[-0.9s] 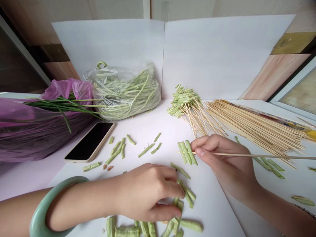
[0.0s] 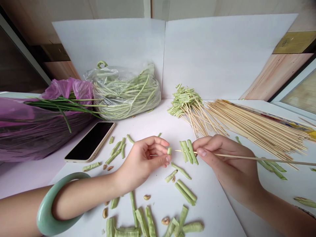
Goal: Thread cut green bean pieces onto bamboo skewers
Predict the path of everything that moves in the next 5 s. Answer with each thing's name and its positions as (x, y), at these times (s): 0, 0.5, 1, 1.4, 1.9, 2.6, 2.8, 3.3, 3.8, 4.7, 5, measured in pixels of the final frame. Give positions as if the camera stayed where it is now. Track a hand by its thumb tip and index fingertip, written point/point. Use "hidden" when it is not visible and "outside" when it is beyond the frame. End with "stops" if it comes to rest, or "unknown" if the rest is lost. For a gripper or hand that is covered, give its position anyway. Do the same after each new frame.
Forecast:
bamboo skewer with green bean pieces: (242, 157) (241, 168) (242, 172) (242, 174) (245, 170) (253, 148) (252, 149) (252, 153) (251, 165) (251, 175) (252, 174)
left hand: (174, 158)/(170, 148) (175, 158)/(172, 152) (176, 160)/(171, 157) (176, 164)/(169, 160) (178, 167)/(169, 160) (180, 194)/(177, 181) (180, 194)/(177, 181) (181, 195)/(177, 181) (182, 195)/(178, 180) (181, 195)/(183, 182) (180, 195)/(183, 183)
right hand: (198, 149)/(205, 160) (195, 158)/(200, 165) (193, 162)/(196, 169) (187, 164)/(189, 171) (188, 162)/(193, 172) (198, 175)/(209, 186) (199, 177)/(209, 185) (200, 180)/(210, 188) (198, 182)/(210, 190) (201, 182)/(210, 190) (200, 183)/(208, 190)

